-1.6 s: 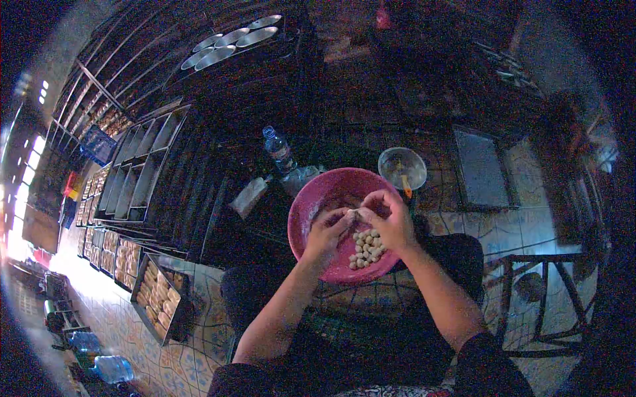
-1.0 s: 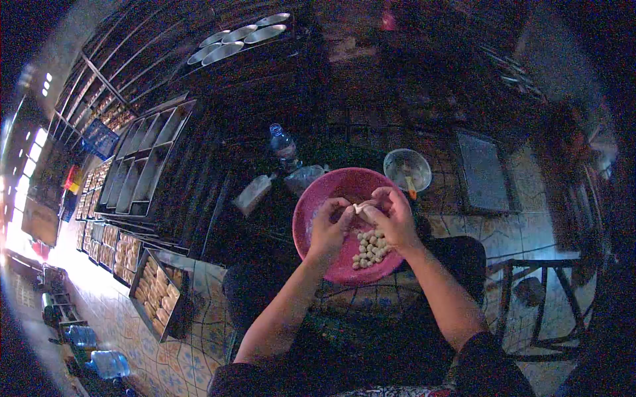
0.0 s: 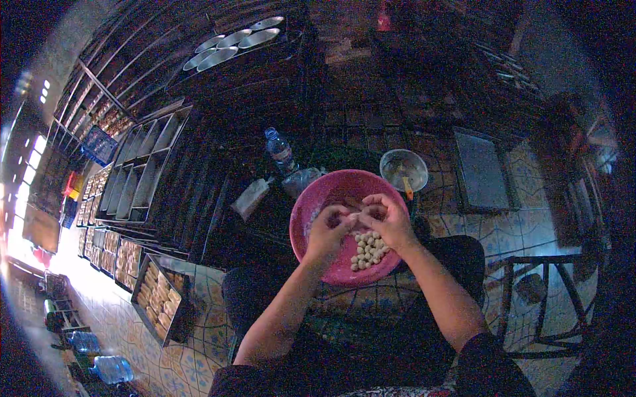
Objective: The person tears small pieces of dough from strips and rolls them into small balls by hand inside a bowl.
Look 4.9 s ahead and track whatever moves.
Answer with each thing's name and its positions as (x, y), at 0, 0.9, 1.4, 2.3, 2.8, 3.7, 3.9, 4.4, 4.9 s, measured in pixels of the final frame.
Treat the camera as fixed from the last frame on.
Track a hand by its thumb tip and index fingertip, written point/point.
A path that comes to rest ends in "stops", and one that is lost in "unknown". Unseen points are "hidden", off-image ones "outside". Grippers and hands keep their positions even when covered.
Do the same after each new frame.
small piece of dough: (356, 215) (353, 212) (352, 217) (356, 225) (353, 220) (350, 211) (347, 211) (361, 214) (376, 226)
left hand: (353, 215)/(352, 216) (345, 211)/(351, 209) (344, 216)/(350, 214) (348, 224)/(343, 221) (346, 214)/(337, 209) (345, 214)/(349, 213) (346, 214)/(349, 213) (350, 217)/(345, 211) (335, 224)/(335, 229)
right hand: (361, 215)/(364, 199) (362, 211)/(366, 201) (356, 220)/(357, 205) (358, 231)/(358, 218) (356, 226)/(357, 212) (353, 227)/(351, 205) (354, 224)/(350, 204) (362, 213)/(363, 204) (379, 225)/(374, 219)

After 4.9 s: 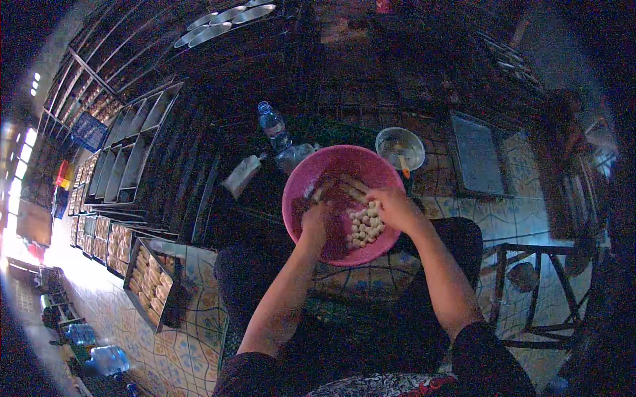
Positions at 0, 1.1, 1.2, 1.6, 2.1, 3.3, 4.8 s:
small piece of dough: hidden (347, 208) (348, 210) (348, 204) (345, 198) (375, 196) (348, 193)
left hand: (329, 201)/(329, 207) (347, 205)/(342, 200) (345, 209)/(343, 209) (341, 204)/(345, 206) (342, 195)/(348, 196) (324, 204)/(327, 182) (343, 186)/(349, 189)
right hand: (376, 203)/(371, 197) (351, 211)/(353, 200) (353, 212)/(355, 201) (353, 211)/(351, 198) (353, 209)/(350, 195) (371, 190)/(365, 186) (354, 203)/(352, 187)

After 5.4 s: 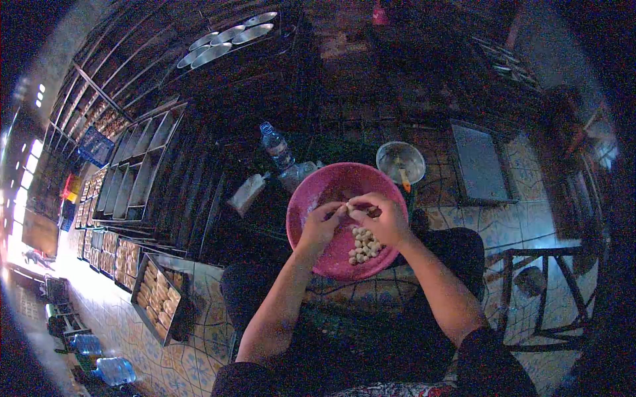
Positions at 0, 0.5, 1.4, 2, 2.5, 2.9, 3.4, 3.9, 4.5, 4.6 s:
right hand: (355, 211)/(353, 201) (358, 203)/(362, 191) (354, 209)/(360, 196) (351, 212)/(354, 196) (361, 208)/(361, 198) (355, 210)/(354, 201) (362, 198)/(360, 191) (354, 219)/(352, 205) stops

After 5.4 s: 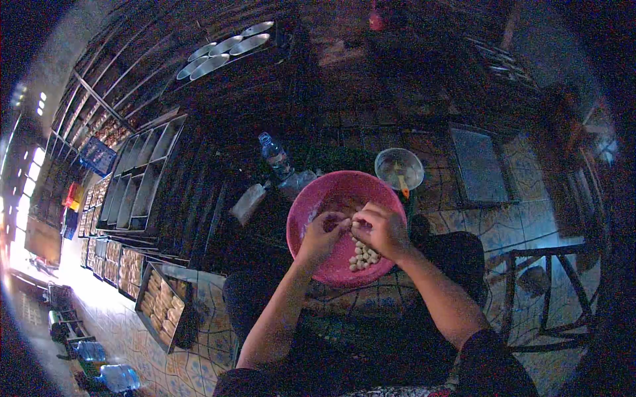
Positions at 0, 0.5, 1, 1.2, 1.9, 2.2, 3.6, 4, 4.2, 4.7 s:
left hand: (348, 220)/(344, 214) (343, 219)/(347, 218) (344, 218)/(339, 215) (342, 216)/(338, 214) (344, 221)/(349, 219) (347, 220)/(351, 216) (348, 222)/(347, 217) (351, 219)/(356, 219) (344, 217)/(347, 216) (348, 223)/(346, 223)
right hand: (353, 228)/(356, 216) (349, 230)/(354, 217) (354, 225)/(356, 211) (350, 229)/(351, 214) (349, 237)/(353, 219) (353, 230)/(351, 209) (357, 230)/(358, 218) (359, 226)/(365, 214) (364, 227)/(369, 215) (358, 230)/(357, 214)

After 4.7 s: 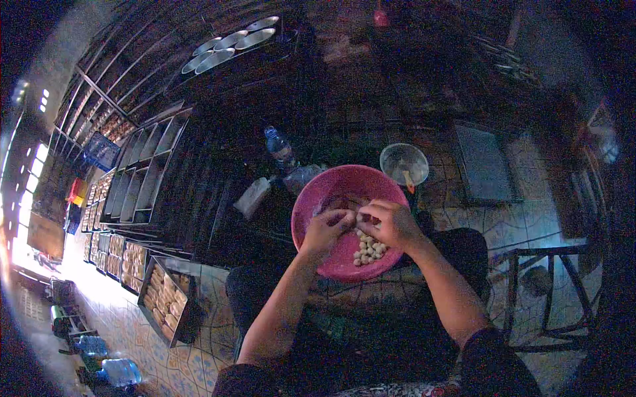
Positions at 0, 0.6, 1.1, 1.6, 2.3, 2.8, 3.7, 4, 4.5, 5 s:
left hand: (352, 217)/(351, 217) (351, 214)/(347, 215) (355, 217)/(350, 213) (348, 211)/(347, 212) (343, 213)/(340, 207) (350, 216)/(347, 217) (343, 210)/(346, 208) (344, 213)/(337, 210) (331, 223)/(333, 213) (342, 220)/(343, 203)
right hand: (362, 224)/(361, 208) (355, 226)/(354, 209) (360, 214)/(355, 206) (354, 221)/(354, 207) (354, 219)/(354, 205) (357, 219)/(356, 206) (353, 218)/(349, 200) (349, 226)/(345, 207) (358, 242)/(359, 233) (353, 227)/(351, 214)

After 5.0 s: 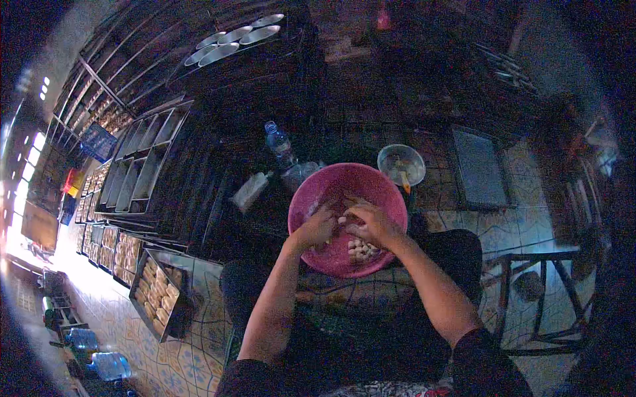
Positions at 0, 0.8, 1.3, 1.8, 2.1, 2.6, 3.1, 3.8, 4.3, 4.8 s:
small piece of dough: (342, 219) (351, 222) (351, 222) (365, 209) (366, 206) (366, 207) (361, 209) (352, 210) stops
left hand: (339, 216)/(340, 200) (346, 220)/(341, 213) (333, 215)/(334, 209) (331, 222)/(330, 215) (355, 217)/(352, 203) (336, 227)/(339, 226) (346, 214)/(348, 202) (348, 211)/(348, 206) (338, 204)/(342, 202) (348, 210)/(343, 208)
right hand: (350, 223)/(348, 210) (349, 224)/(351, 215) (350, 221)/(354, 214) (360, 206)/(354, 204) (363, 199)/(361, 204) (362, 204)/(366, 214) (363, 209)/(364, 188) (354, 208)/(358, 196) (353, 215)/(350, 205) (354, 214)/(353, 209)

